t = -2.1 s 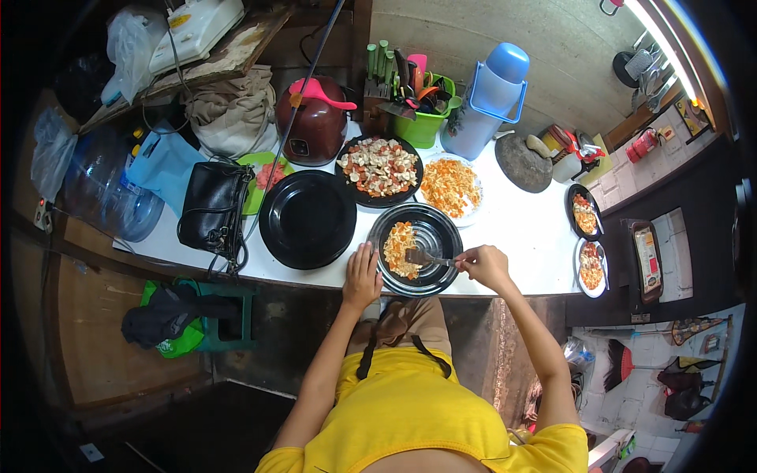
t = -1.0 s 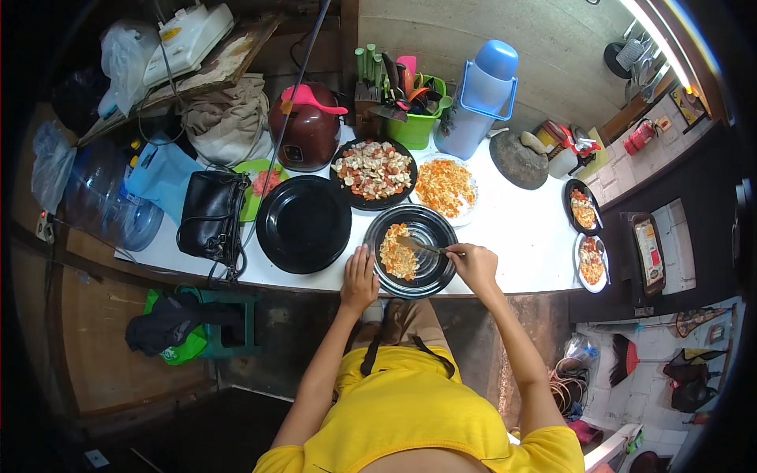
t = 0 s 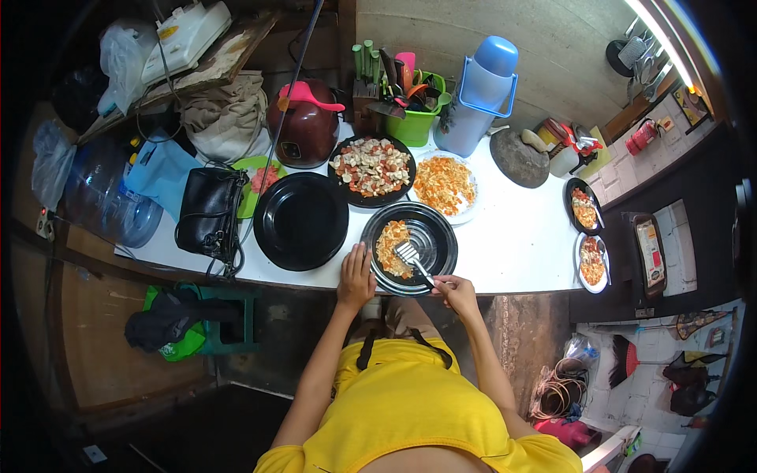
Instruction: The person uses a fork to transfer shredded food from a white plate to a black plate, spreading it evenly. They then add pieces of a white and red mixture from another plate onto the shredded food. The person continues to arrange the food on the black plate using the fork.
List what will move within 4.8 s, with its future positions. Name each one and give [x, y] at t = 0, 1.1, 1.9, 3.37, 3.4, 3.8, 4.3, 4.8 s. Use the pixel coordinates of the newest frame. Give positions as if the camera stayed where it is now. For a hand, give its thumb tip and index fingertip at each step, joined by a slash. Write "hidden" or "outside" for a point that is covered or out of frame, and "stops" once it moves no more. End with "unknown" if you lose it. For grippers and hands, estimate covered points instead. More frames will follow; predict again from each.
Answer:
metal serving tongs: [418, 264] [429, 271] [436, 272] [435, 251] [434, 250] [434, 240] [430, 228] [429, 221]
right hand: [436, 283]/[435, 280] [448, 290]/[446, 288] [459, 292]/[456, 289] [460, 246]/[461, 249] [457, 245]/[459, 247] [457, 234]/[458, 238] [454, 224]/[455, 224] [450, 214]/[452, 213]

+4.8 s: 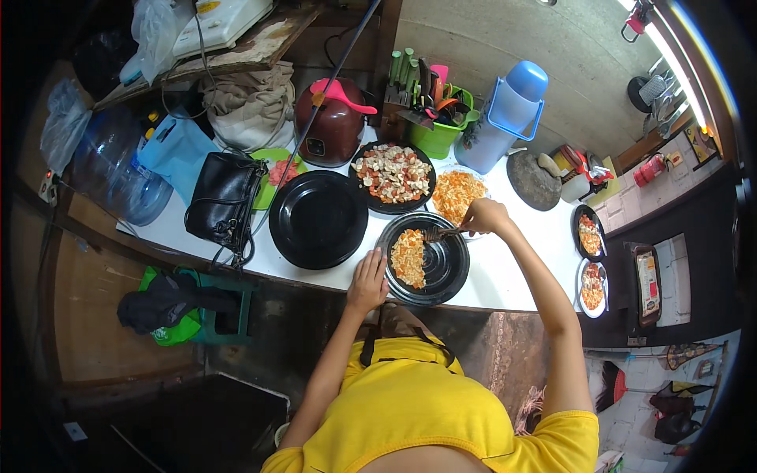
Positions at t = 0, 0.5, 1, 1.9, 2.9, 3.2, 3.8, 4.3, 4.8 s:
metal serving tongs: [444, 233] [424, 233] [423, 237] [414, 253] [424, 270] [418, 258] [419, 248] [430, 243] [435, 245]
right hand: [464, 228]/[466, 227] [453, 233]/[449, 234] [450, 240]/[446, 242] [441, 255]/[440, 254] [451, 264]/[448, 264] [447, 254]/[442, 255] [446, 248]/[443, 249] [458, 251]/[455, 251] [461, 256]/[457, 255]

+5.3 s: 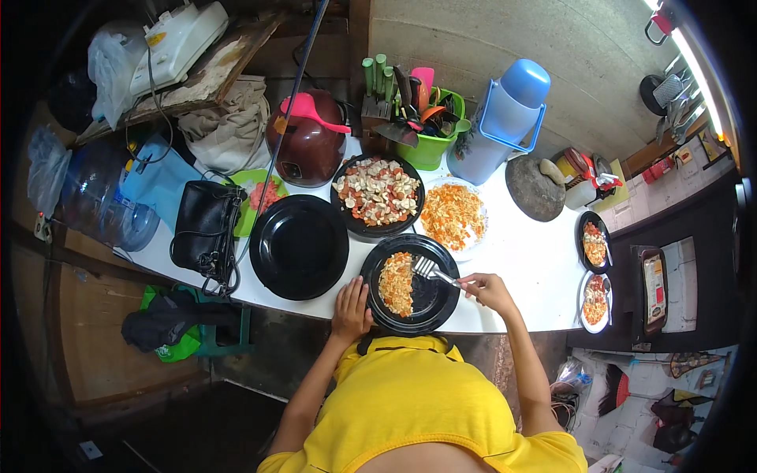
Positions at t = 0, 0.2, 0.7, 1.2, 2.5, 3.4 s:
metal serving tongs: [438, 273] [439, 282] [441, 275] [432, 276] [420, 305] [419, 306]
right hand: [463, 286]/[460, 284] [465, 292]/[463, 291] [469, 276]/[466, 275] [460, 277]/[456, 275] [450, 314]/[448, 314] [448, 316]/[448, 316]

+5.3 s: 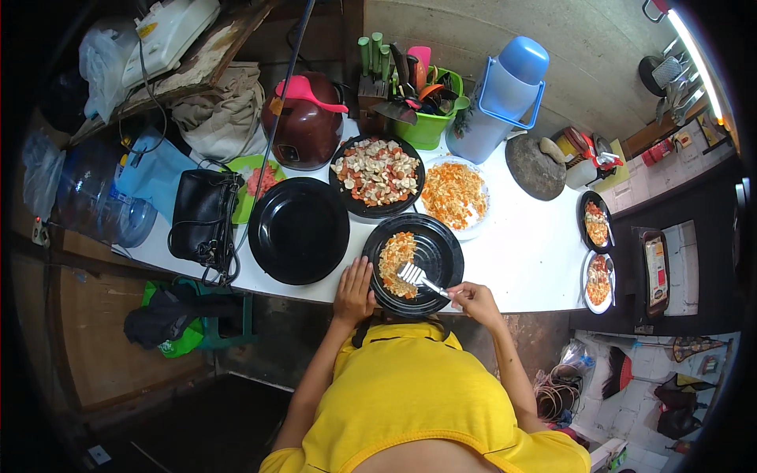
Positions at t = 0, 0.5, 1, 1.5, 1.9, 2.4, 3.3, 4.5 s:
metal serving tongs: [425, 280] [449, 272] [439, 256] [433, 248] [436, 246] [421, 245] [440, 288] [439, 286]
right hand: [451, 295]/[449, 295] [473, 295]/[479, 293] [460, 274]/[462, 273] [455, 264]/[456, 262] [458, 264]/[460, 262] [443, 257]/[446, 255] [465, 301]/[467, 300] [461, 298]/[463, 299]

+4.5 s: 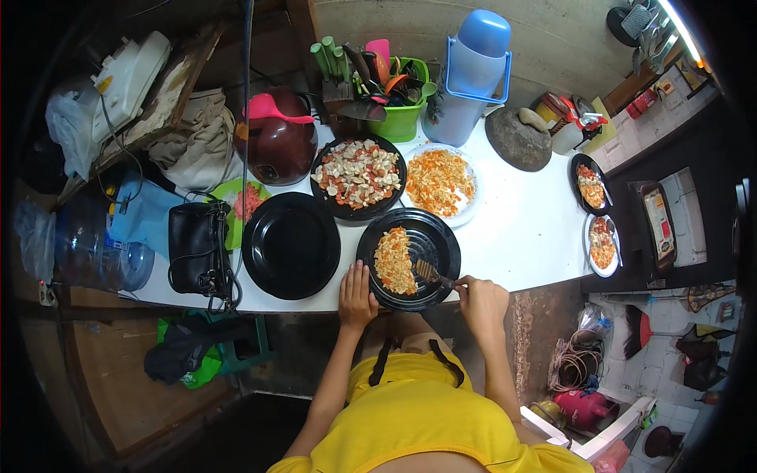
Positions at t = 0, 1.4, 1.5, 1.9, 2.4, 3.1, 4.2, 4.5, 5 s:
metal serving tongs: [438, 278] [421, 267] [422, 268] [426, 277] [423, 287] [416, 278] [418, 262] [441, 242] [445, 261]
right hand: [461, 286]/[464, 286] [446, 276]/[449, 275] [447, 275]/[450, 275] [451, 289]/[453, 287] [452, 299]/[452, 297] [443, 292]/[443, 289] [447, 277]/[446, 274] [470, 261]/[468, 257] [473, 263]/[473, 257]

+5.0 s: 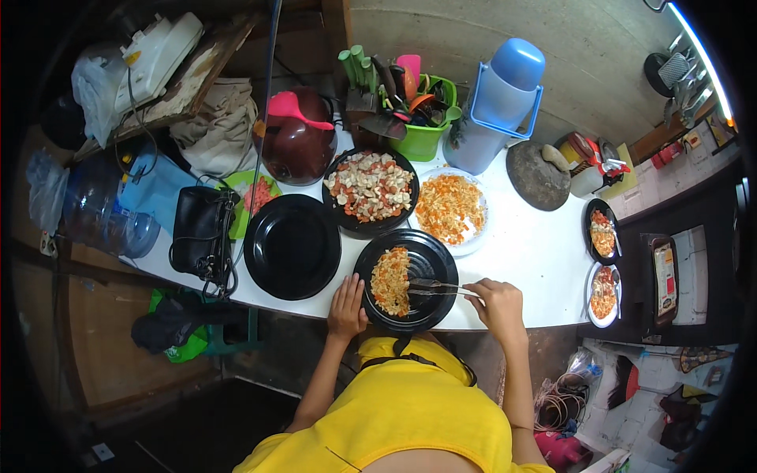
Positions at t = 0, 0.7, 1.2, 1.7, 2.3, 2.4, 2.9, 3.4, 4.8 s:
metal serving tongs: [441, 289] [425, 305] [417, 304] [454, 275] [470, 249] [458, 249] [451, 270] [446, 275] [439, 279]
right hand: [469, 295]/[470, 289] [459, 306]/[457, 305] [453, 305]/[451, 303] [478, 293]/[479, 284] [490, 274]/[489, 270] [483, 276]/[482, 271] [472, 294]/[471, 289] [469, 297]/[468, 291] [461, 299]/[461, 292]

